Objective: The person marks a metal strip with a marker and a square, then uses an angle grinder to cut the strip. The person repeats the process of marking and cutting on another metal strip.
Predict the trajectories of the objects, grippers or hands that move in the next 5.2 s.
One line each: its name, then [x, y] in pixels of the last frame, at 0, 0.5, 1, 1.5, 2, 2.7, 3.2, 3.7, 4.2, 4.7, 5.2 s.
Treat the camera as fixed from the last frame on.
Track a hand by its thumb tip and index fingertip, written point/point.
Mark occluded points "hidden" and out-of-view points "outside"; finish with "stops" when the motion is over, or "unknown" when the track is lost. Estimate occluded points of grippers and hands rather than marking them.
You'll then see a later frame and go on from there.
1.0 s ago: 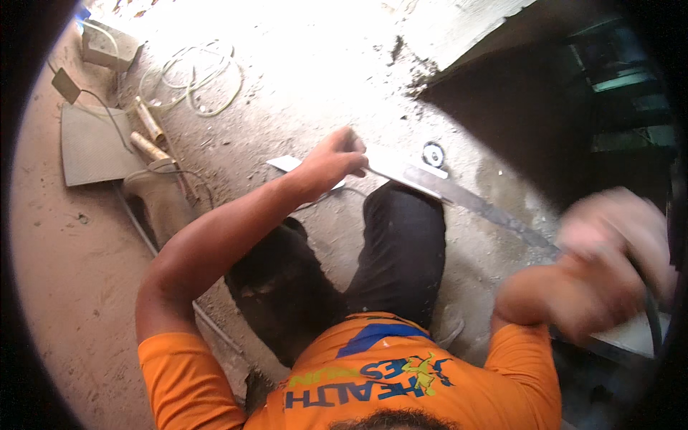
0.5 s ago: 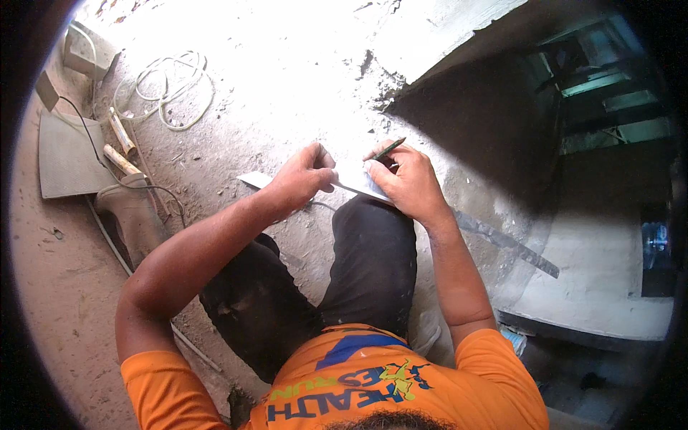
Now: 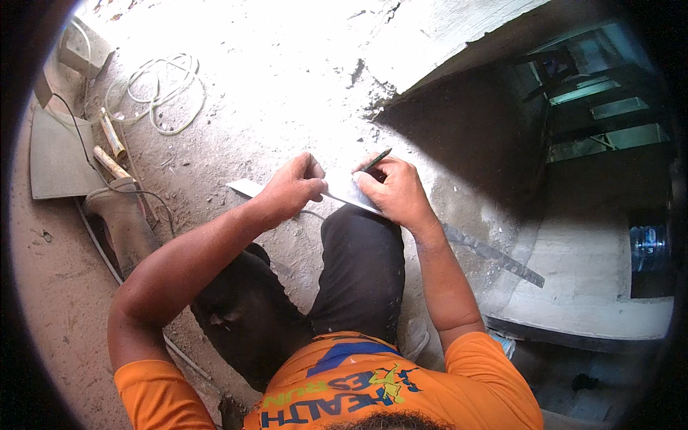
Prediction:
white metal strip: [346, 196] [345, 196] [345, 196] [346, 195] [346, 197] [346, 197] [346, 197] [355, 200] [352, 197] [288, 104] [152, 94]
long steel square ruler: [449, 232] [448, 234] [448, 236] [447, 234] [442, 231] [441, 230] [443, 228] [422, 219] [423, 189] [321, 259] [321, 259]
dark green marker: [375, 161] [373, 166] [375, 167] [377, 160] [352, 151] [351, 152] [352, 153] [428, 221] [431, 204] hidden hidden
left hand: [324, 186]/[319, 181] [322, 187]/[318, 183] [322, 189]/[318, 183] [323, 189]/[319, 180] [323, 189]/[318, 181] [322, 190]/[318, 181] [322, 186]/[316, 182] [320, 186]/[314, 180] [323, 190]/[312, 176] [240, 128]/[245, 124] [145, 140]/[163, 122]
right hand: [360, 176]/[360, 169] [358, 179]/[357, 171] [359, 180]/[358, 172] [360, 175]/[359, 168] [342, 168]/[342, 160] [340, 167]/[342, 162] [343, 166]/[342, 160] [406, 224]/[416, 202] [414, 204]/[421, 200] [351, 226]/[350, 229] [246, 217]/[249, 210]

